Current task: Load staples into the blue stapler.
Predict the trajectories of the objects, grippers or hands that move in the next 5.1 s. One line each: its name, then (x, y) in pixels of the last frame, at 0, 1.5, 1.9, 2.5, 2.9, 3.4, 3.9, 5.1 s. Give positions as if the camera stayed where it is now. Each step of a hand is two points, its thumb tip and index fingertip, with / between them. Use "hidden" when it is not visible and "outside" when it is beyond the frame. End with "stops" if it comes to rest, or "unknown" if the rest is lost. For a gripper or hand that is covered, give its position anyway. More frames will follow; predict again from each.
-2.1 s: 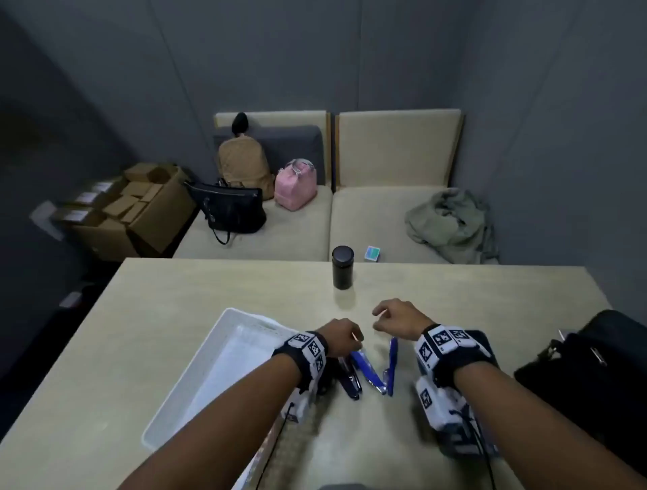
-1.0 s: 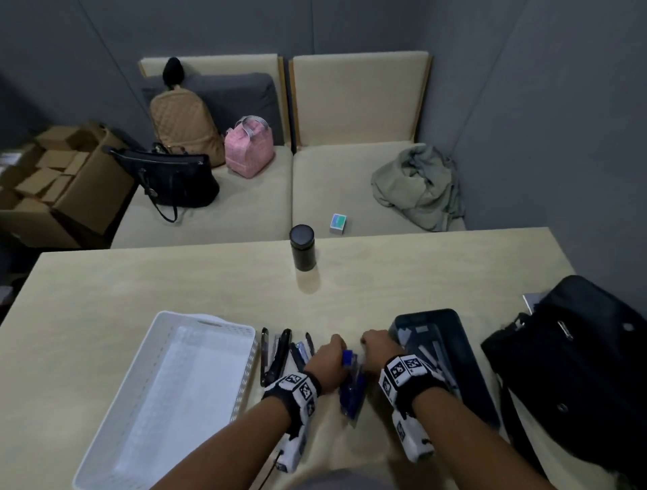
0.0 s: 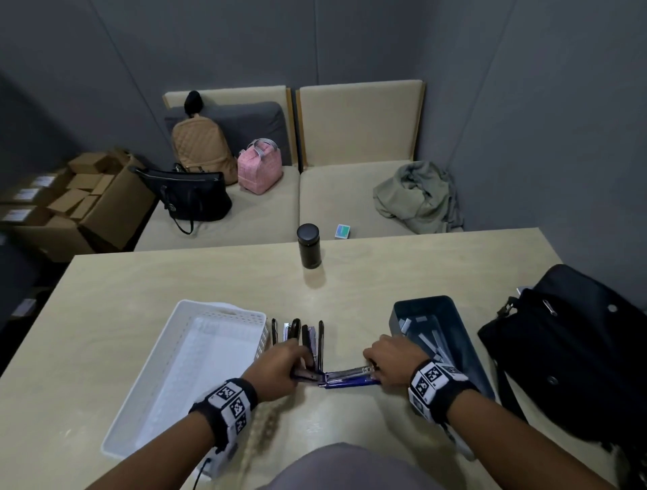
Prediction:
blue stapler: (342, 378) (367, 388) (369, 387) (369, 387) (364, 388) (363, 388) (361, 388) (345, 389)
left hand: (295, 374)/(311, 364) (360, 382)/(356, 386) (366, 383)/(357, 390) (364, 383)/(362, 390) (357, 389)/(365, 384) (350, 384)/(363, 382) (349, 386)/(358, 382) (342, 385)/(350, 373)
right hand: (378, 365)/(377, 359) (413, 346)/(416, 346) (413, 350)/(417, 352) (416, 334)/(406, 328) (410, 334)/(403, 322) (436, 344)/(428, 340) (425, 346)/(430, 348) (362, 386)/(362, 384)

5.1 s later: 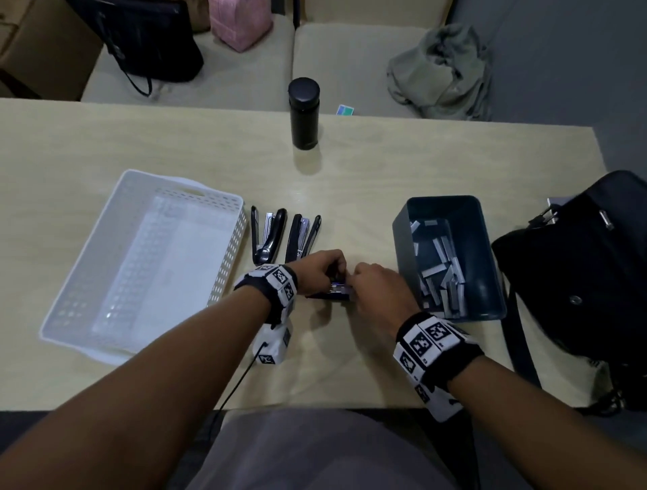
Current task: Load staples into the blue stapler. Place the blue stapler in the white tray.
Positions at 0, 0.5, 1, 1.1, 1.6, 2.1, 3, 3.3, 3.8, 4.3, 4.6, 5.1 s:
blue stapler: (335, 292) (332, 291) (331, 292) (331, 292) (337, 291) (337, 291) (329, 291) (330, 293) (337, 298) (299, 243) (174, 194) (186, 241)
left hand: (330, 286)/(341, 275) (341, 289)/(345, 276) (338, 287)/(344, 275) (338, 287)/(343, 274) (327, 280)/(344, 272) (330, 285)/(342, 274) (282, 290)/(294, 277) (295, 284)/(299, 275) (310, 315)/(319, 283) (285, 227)/(291, 196) (194, 174)/(207, 198) (196, 225)/(206, 227)
right hand: (354, 290)/(355, 288) (353, 291)/(351, 282) (349, 290)/(348, 284) (348, 291)/(348, 287) (348, 292)/(347, 284) (359, 310)/(356, 304) (354, 285)/(353, 279) (354, 317)/(344, 273) (356, 318)/(344, 279) (294, 251)/(297, 251) (159, 224)/(177, 227) (217, 196)/(220, 185)

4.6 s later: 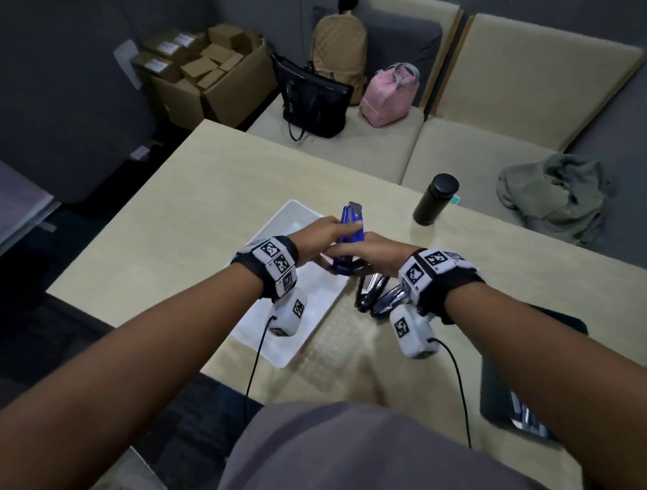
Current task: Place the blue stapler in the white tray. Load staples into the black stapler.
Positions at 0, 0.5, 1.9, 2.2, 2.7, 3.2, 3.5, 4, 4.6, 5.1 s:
blue stapler: (350, 236) (320, 267) (332, 278) stops
black stapler: (390, 300) (390, 300) (400, 313) (403, 333) (419, 333) (408, 338) (398, 344) (422, 352) stops
left hand: (361, 225)/(358, 243) (329, 256)/(330, 260) (410, 323)/(415, 313) (418, 330)/(409, 318) (426, 337)/(432, 316) (384, 327)/(392, 324) (373, 338)/(375, 332) (411, 347)/(415, 344) stops
right hand: (324, 251)/(326, 256) (356, 241)/(356, 233) (454, 322)/(449, 307) (428, 334)/(436, 343) (427, 345)/(432, 341) (436, 359)/(443, 346) (444, 363)/(452, 359) (520, 305)/(515, 306) (530, 377)/(517, 371) (545, 346)/(533, 332)

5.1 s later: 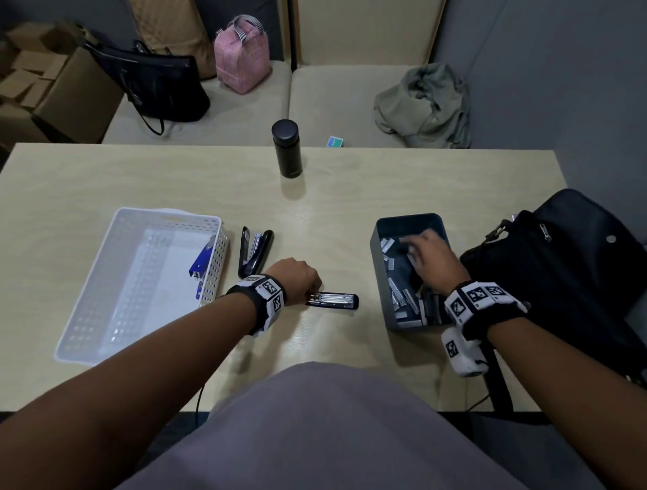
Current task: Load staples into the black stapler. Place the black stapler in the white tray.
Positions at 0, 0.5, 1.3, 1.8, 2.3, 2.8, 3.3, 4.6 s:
black stapler: (332, 300) (332, 300) (326, 302) (323, 302) (315, 303) (329, 301) (298, 238) (194, 252)
black and silver stapler: (255, 253) (255, 253) (255, 253) (255, 253) (255, 253) (255, 253) hidden (260, 272)
strip of staples: hidden (325, 284) (340, 301) hidden hidden hidden hidden hidden
left hand: (304, 295)/(305, 295) (301, 296)/(307, 295) (299, 297)/(308, 297) (300, 297)/(308, 297) (280, 300)/(289, 285) (310, 308)/(314, 288) (279, 233)/(265, 208) (232, 226)/(240, 221)
right hand: (413, 248)/(403, 240) (335, 287)/(334, 285) (342, 307)/(338, 305) (338, 302)/(333, 302) (342, 305)/(340, 298) (352, 297)/(327, 280) (282, 245)/(286, 245) (280, 278)/(266, 264)

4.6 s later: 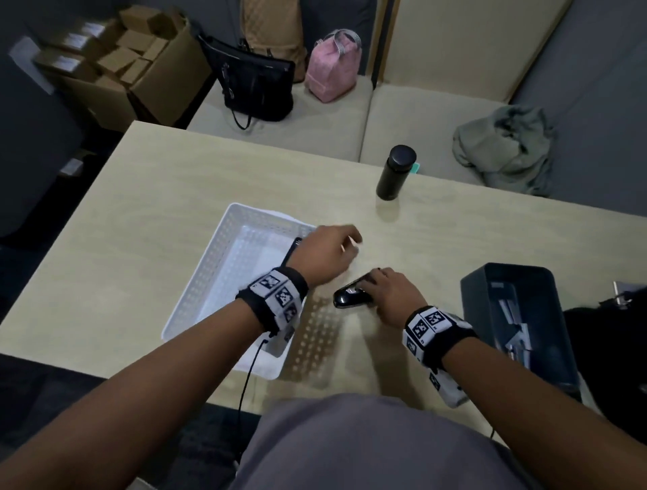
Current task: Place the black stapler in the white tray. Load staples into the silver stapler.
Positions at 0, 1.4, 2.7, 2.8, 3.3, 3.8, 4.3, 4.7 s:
black and silver stapler: (357, 292) (403, 324) (417, 334) stops
strip of staples: hidden hidden hidden hidden (507, 327) (508, 320) (526, 280) (447, 313)
left hand: (354, 246)/(359, 242) (369, 304)/(368, 297) (425, 332)/(413, 331) (426, 332)/(412, 330) (423, 331)/(411, 328) (425, 333)/(411, 331) (425, 336)/(408, 337) (419, 332)/(403, 323)
right hand: (375, 302)/(359, 284) (426, 339)/(433, 332) (505, 355)/(503, 342) (503, 347)/(502, 336) (514, 333)/(499, 317) (500, 331)/(498, 314) (532, 285)/(516, 272) (438, 329)/(437, 318)

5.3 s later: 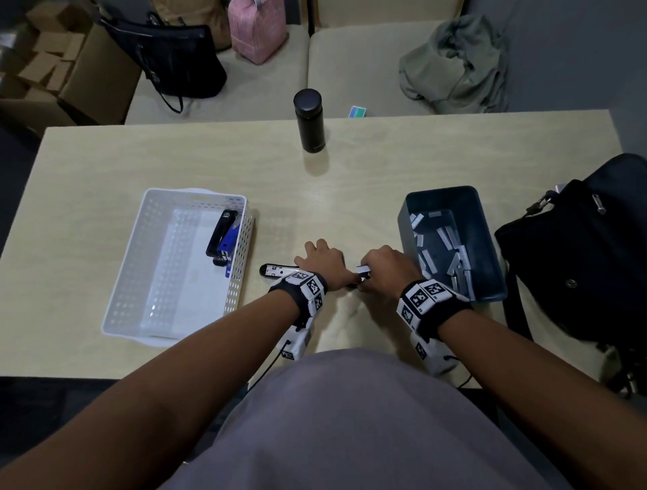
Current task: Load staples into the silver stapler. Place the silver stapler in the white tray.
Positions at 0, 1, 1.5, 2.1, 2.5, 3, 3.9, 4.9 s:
black and silver stapler: (349, 276) (335, 285) (330, 284) (329, 285) (332, 284) (332, 286) (350, 272) (182, 211)
strip of staples: (362, 270) (341, 279) (344, 281) (340, 283) (343, 283) (343, 283) hidden hidden
left hand: (363, 279)/(341, 273) (329, 280)/(320, 276) (332, 279)/(319, 277) (335, 279)/(318, 278) (326, 277)/(318, 277) (326, 280)/(318, 279) (338, 275)/(332, 255) (178, 227)/(179, 191)
right hand: (363, 285)/(369, 279) (340, 268)/(345, 264) (338, 286)/(344, 279) (346, 292)/(346, 290) (340, 285)/(341, 267) (346, 294)/(344, 277) (348, 287)/(345, 263) (227, 221)/(224, 188)

